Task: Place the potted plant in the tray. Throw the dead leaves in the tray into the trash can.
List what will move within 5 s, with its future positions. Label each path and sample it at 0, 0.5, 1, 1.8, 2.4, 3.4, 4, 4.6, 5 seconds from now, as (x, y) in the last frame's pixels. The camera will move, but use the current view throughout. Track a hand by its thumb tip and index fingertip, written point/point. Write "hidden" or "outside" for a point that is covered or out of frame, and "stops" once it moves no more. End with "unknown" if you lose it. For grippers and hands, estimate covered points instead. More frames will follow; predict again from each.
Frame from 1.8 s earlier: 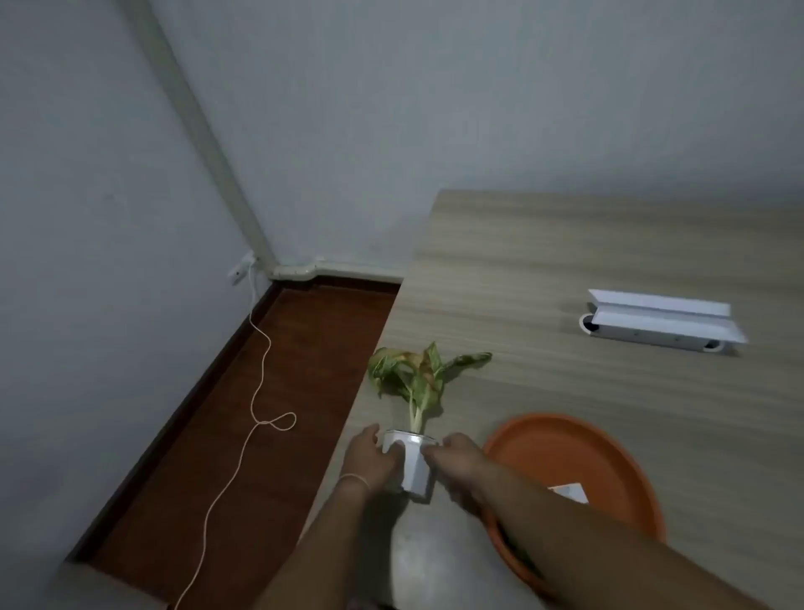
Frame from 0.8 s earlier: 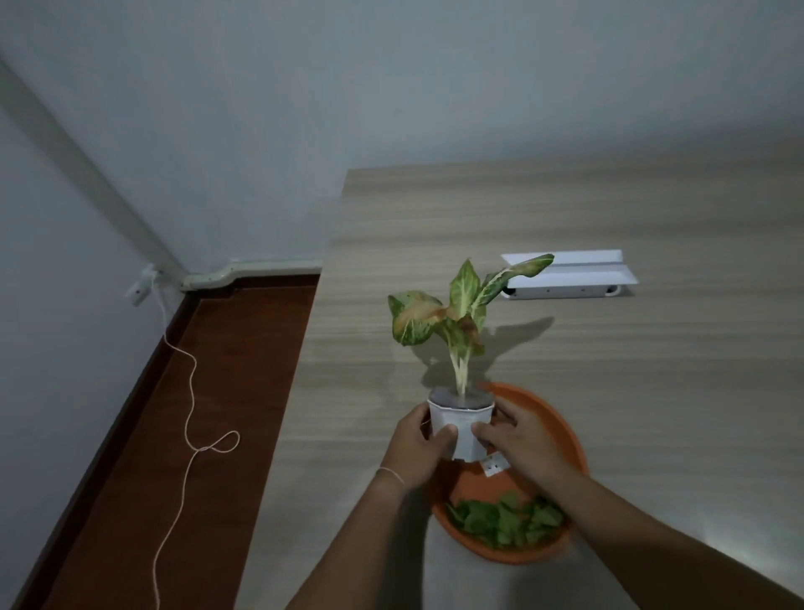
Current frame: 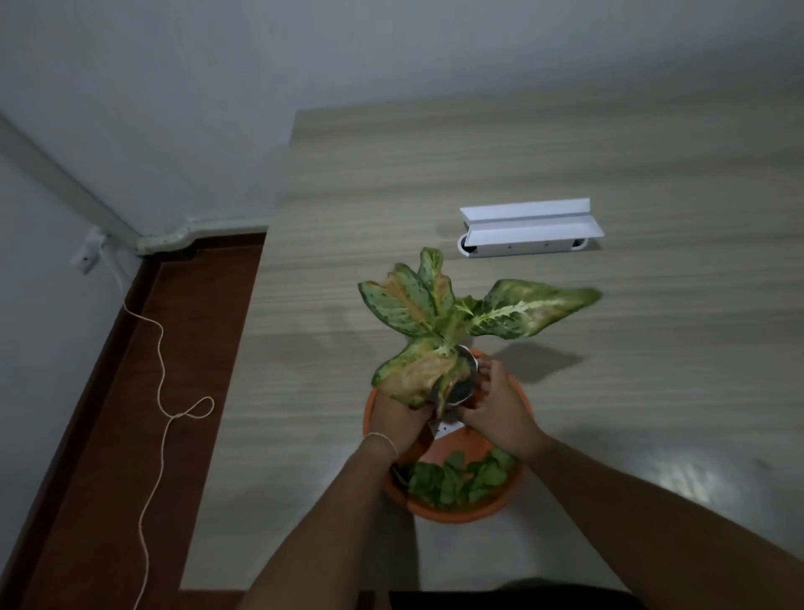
bunch of green leaves: (433, 482) (428, 477) (431, 478) (402, 455) (291, 550) outside outside outside hidden
bunch of green leaves: (490, 472) (477, 478) (477, 473) (492, 443) (377, 486) (310, 596) stops
small bunch of green leaves: hidden hidden hidden hidden hidden hidden hidden (437, 530) (448, 509)
left hand: (434, 396)/(426, 376) (422, 491)/(422, 455) (419, 478)/(427, 467) (408, 468)/(404, 460) (283, 580)/(279, 573) outside outside outside (245, 521)/(252, 502)
right hand: (448, 418)/(463, 371) (471, 495)/(469, 446) (494, 463)/(473, 461) (487, 443)/(480, 431) (357, 506)/(353, 495) outside/(291, 605) outside (173, 591)/(167, 583) (385, 443)/(373, 441)

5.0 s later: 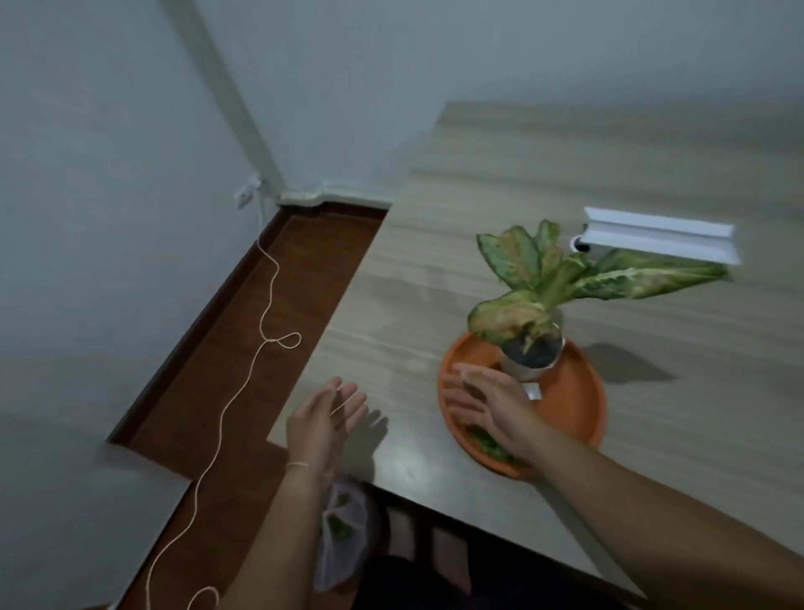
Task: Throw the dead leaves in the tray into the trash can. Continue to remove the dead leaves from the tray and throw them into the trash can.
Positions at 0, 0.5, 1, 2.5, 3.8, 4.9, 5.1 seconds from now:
small bunch of green leaves: (487, 443) (493, 440) (492, 445) (490, 441) (266, 494) (328, 534) (326, 529)
small bunch of green leaves: (505, 447) (517, 440) (522, 447) (530, 432) (358, 426) (332, 524) (333, 523)
left hand: (339, 390)/(345, 382) (490, 409)/(499, 399) (486, 444)/(488, 419) (481, 423)/(496, 418) (230, 515)/(230, 502) (294, 544)/(294, 544) (297, 543)/(299, 545)
right hand: (463, 374)/(452, 370) (525, 434)/(519, 413) (532, 454)/(524, 435) (538, 420)/(533, 414) (339, 437)/(328, 429) (307, 530)/(307, 530) (311, 528)/(313, 524)

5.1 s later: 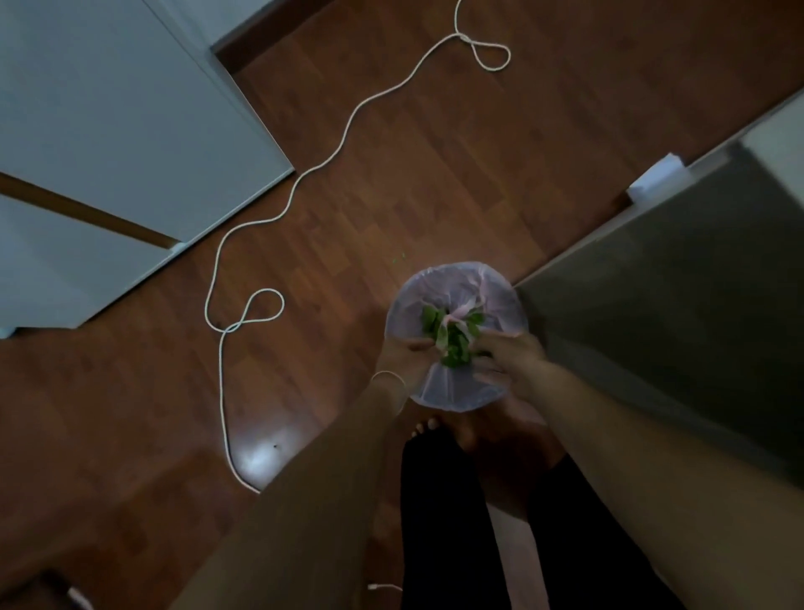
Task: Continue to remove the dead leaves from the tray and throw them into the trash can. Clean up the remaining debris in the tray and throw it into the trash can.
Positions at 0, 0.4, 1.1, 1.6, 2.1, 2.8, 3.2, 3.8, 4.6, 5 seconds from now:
left hand: (441, 350)/(438, 350) (435, 352)/(441, 349) (432, 336)/(447, 337) outside unknown
right hand: (469, 344)/(470, 339) (471, 344)/(470, 335) (505, 303)/(497, 304) unknown

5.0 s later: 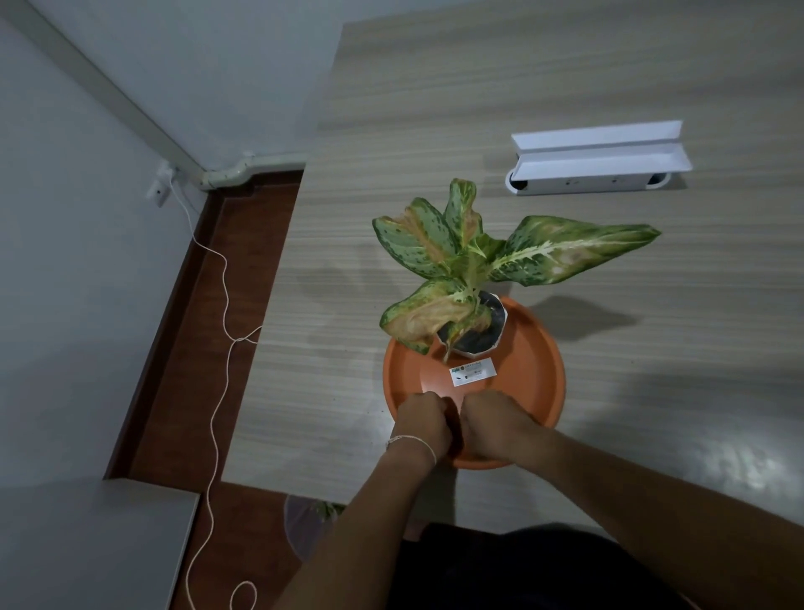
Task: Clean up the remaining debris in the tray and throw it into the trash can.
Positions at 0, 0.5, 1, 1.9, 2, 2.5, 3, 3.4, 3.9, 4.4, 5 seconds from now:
green leaf scraps: hidden (429, 418) (431, 427) (397, 428) (381, 436) (216, 580) (246, 561) (280, 537) (275, 532) hidden hidden
green leaf scraps: hidden (496, 407) (493, 404) (487, 399) (482, 397) (302, 476) (285, 538) (324, 514) (331, 513) stops
left hand: (453, 428)/(455, 426) (430, 423)/(434, 409) (431, 423)/(435, 414) (403, 427)/(399, 416) (386, 436)/(382, 425) (217, 576)/(212, 566) (256, 568)/(246, 563) (285, 542)/(293, 550) (286, 543)/(289, 548) (222, 536)/(237, 530) (387, 444)/(395, 445)
right hand: (463, 441)/(477, 441) (487, 414)/(482, 406) (448, 432)/(459, 436) (480, 403)/(474, 396) (470, 399)/(464, 389) (282, 495)/(269, 492) (264, 549)/(274, 547) (315, 516)/(318, 514) (308, 515)/(319, 506) (241, 524)/(229, 524) (463, 433)/(454, 432)

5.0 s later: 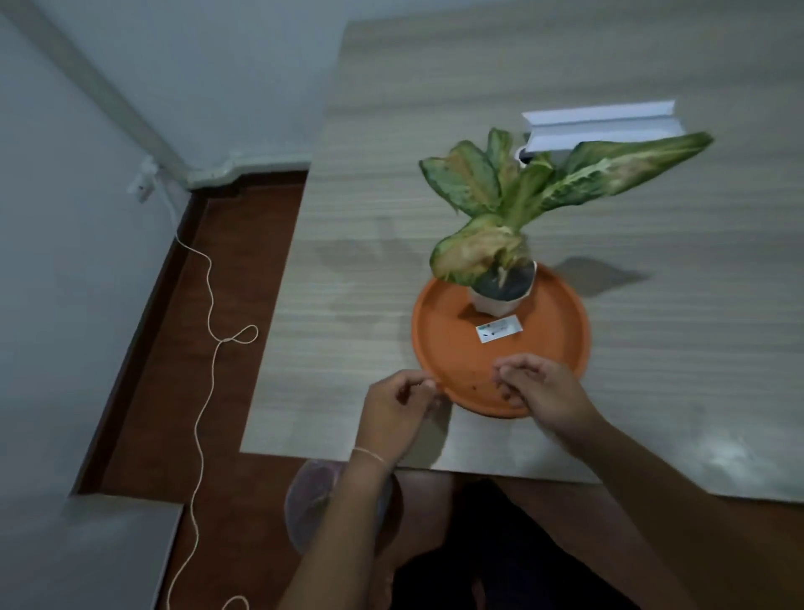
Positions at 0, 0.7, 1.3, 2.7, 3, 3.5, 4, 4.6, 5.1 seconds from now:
left hand: (432, 383)/(439, 384) (477, 377)/(476, 372) (475, 349)/(481, 352) (413, 343)/(420, 347) (414, 345)/(422, 348) (414, 344)/(420, 349) (415, 344)/(421, 350) (420, 355)/(427, 363) (285, 425)/(298, 425)
right hand: (502, 374)/(493, 373) (507, 379)/(522, 371) (496, 367)/(496, 352) (497, 384)/(481, 370) (511, 364)/(506, 380) (484, 385)/(469, 374) (484, 394)/(483, 395) (505, 353)/(507, 362) (365, 358)/(365, 362)

